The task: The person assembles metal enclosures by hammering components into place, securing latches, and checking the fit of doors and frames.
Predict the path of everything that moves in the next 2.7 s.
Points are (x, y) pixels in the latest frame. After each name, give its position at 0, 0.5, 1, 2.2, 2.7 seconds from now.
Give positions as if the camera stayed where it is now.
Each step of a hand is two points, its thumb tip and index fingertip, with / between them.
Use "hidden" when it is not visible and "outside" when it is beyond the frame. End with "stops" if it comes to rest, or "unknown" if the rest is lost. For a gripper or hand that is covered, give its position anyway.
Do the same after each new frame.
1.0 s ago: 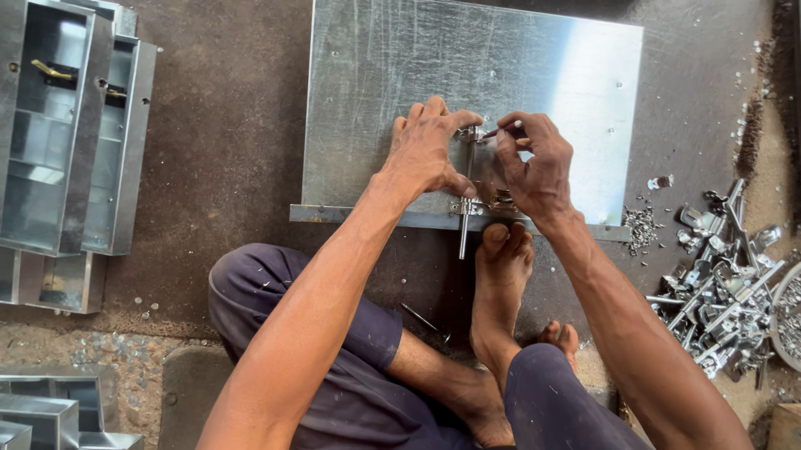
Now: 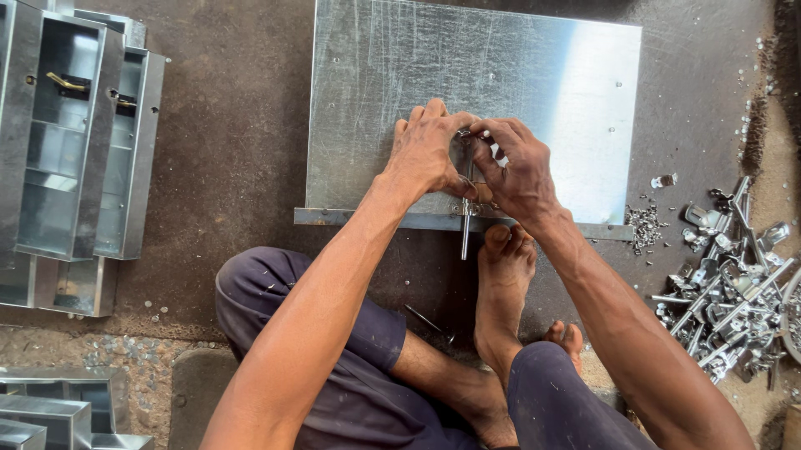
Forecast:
red marking pen: (492, 148) (538, 201) (477, 203) (529, 209) (544, 213)
left hand: (473, 202)/(478, 127) (473, 198)/(476, 110) (457, 159)/(459, 166) (505, 211)/(505, 189) (504, 211)/(507, 183)
right hand: (473, 146)/(474, 130) (548, 187)/(537, 191) (502, 219)/(492, 212) (525, 213)/(526, 201) (536, 202)/(541, 190)

